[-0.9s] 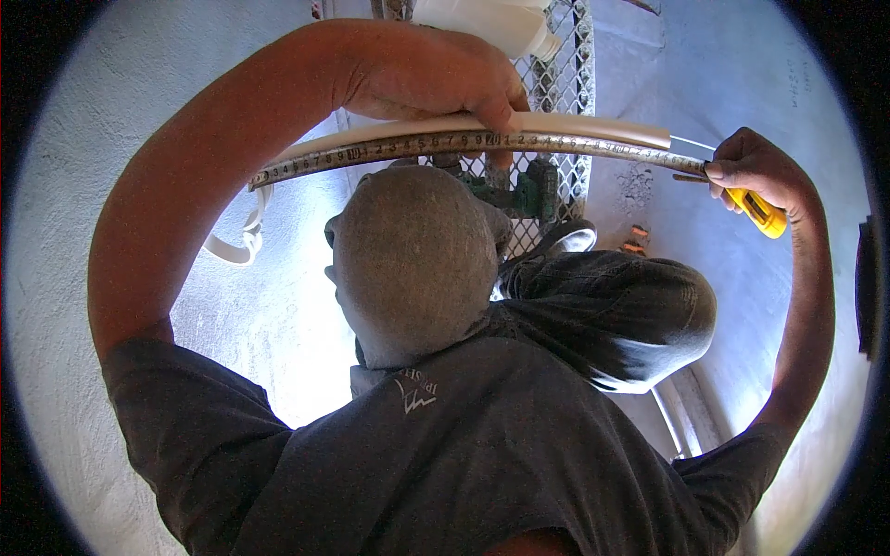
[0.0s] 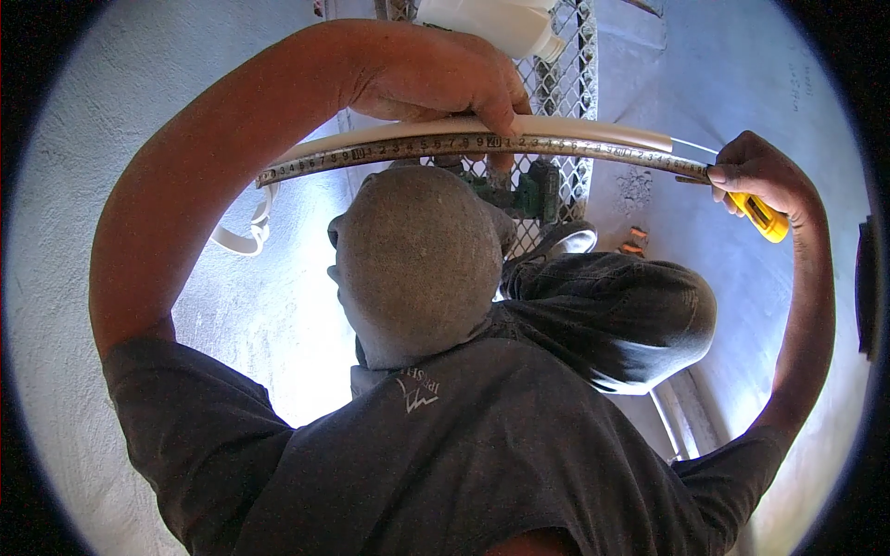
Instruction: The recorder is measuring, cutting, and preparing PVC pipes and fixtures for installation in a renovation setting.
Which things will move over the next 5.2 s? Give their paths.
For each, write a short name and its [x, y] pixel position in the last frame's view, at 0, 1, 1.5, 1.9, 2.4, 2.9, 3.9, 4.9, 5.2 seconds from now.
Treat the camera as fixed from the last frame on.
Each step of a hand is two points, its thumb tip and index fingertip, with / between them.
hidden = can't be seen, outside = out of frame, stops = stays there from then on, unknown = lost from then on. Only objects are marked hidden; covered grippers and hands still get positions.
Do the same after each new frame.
thin white PVC pipe: [466, 126] [460, 126] [452, 130] [448, 126] [463, 130] [483, 113] [446, 41] [440, 144] [429, 160]
yellow tape measure: [759, 214] [760, 214] [763, 217] [759, 211] [761, 218] [764, 224] [713, 223] [645, 122] [574, 120]
left hand: [515, 139]/[510, 136] [511, 139]/[506, 147] [504, 141]/[504, 150] [512, 145]/[510, 149] [505, 147]/[503, 143] [524, 122]/[507, 116] [509, 31]/[498, 38] [455, 140]/[456, 132] [438, 158]/[435, 149]
right hand: [710, 180]/[719, 175] [713, 172]/[724, 184] [714, 177]/[725, 188] [721, 169]/[726, 161] [707, 176]/[718, 194] [709, 188]/[718, 204] [673, 209]/[676, 219] [620, 83]/[616, 90] [566, 86]/[574, 88]

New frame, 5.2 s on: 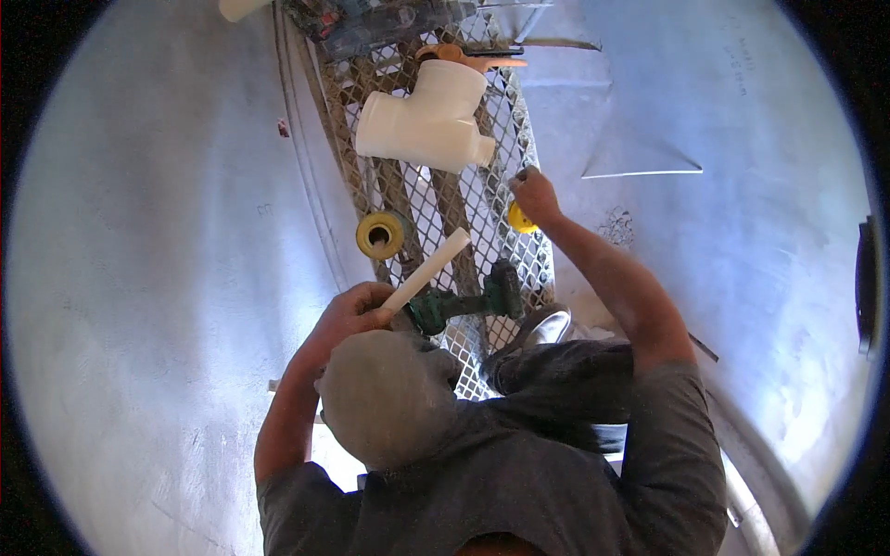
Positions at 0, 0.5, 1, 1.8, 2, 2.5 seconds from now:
thin white PVC pipe: [387, 309] [389, 296] [381, 327] [394, 288] [396, 268] [505, 185]
yellow tape measure: [521, 217] [503, 209] stops
orange and black pipe cutter: [466, 57] [466, 57] [445, 49] [683, 181] [692, 254] [683, 324]
left hand: [391, 310]/[392, 294] [390, 298]/[389, 288] [384, 330]/[387, 317] [393, 291]/[393, 277] [400, 265]/[400, 252] [564, 169]/[541, 153]
right hand: [511, 180]/[520, 178] [526, 111]/[517, 97] [509, 70]/[496, 50] [613, 142]/[583, 161] [627, 183]/[594, 175] [599, 292]/[586, 239]

